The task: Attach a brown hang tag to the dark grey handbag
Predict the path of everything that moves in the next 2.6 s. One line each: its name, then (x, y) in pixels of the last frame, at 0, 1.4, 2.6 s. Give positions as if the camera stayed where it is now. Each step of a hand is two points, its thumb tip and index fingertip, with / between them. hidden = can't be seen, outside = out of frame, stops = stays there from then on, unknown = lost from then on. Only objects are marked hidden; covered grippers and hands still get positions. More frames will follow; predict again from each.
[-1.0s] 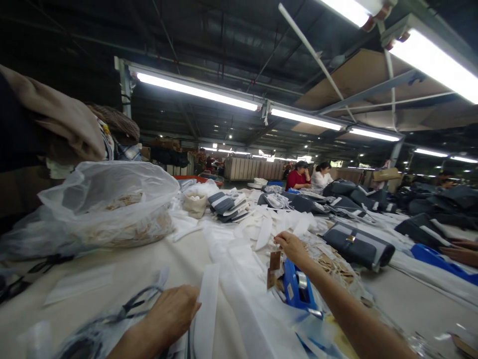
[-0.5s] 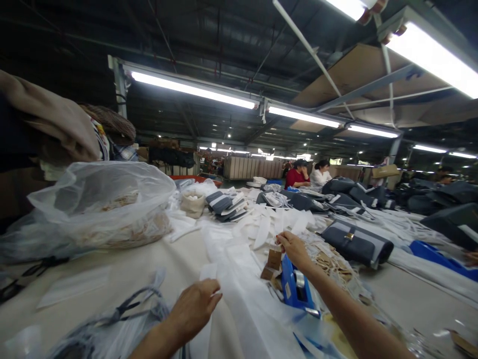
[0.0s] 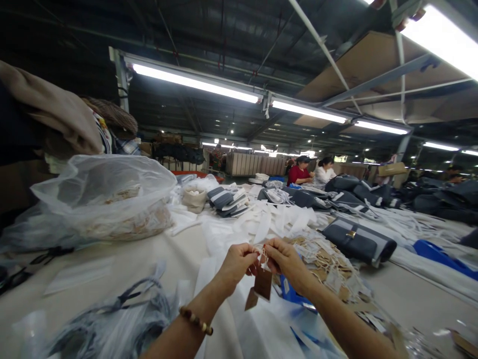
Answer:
brown hang tag: (262, 283) (217, 316) hidden
left hand: (259, 256)/(259, 256) (214, 266)/(212, 274) (166, 317)/(177, 320)
right hand: (264, 245)/(267, 257) (211, 286)/(215, 285) (176, 316)/(183, 319)

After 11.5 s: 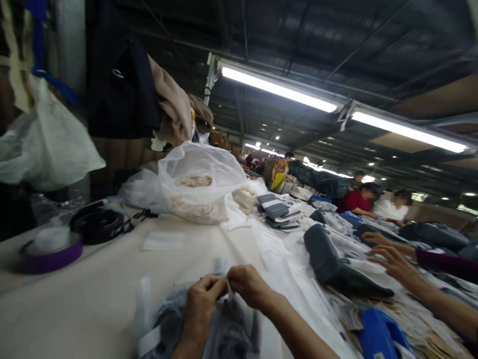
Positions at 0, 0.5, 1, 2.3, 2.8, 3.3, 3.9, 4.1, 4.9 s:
brown hang tag: (222, 284) (226, 286) (233, 266) hidden (236, 291) (236, 291) (236, 291) (236, 291) hidden
dark grey handbag with wrapped straps: (213, 334) (213, 334) (213, 334) outside outside outside outside outside (221, 344)
white foam strip: hidden hidden hidden (274, 334) (274, 334) (272, 332) outside outside (266, 357)
left hand: (227, 278)/(225, 286) (216, 276)/(216, 288) (218, 277)/(226, 276) (199, 316)/(198, 291) unknown
right hand: (229, 288)/(231, 291) (227, 274)/(225, 271) (233, 277)/(231, 282) unknown

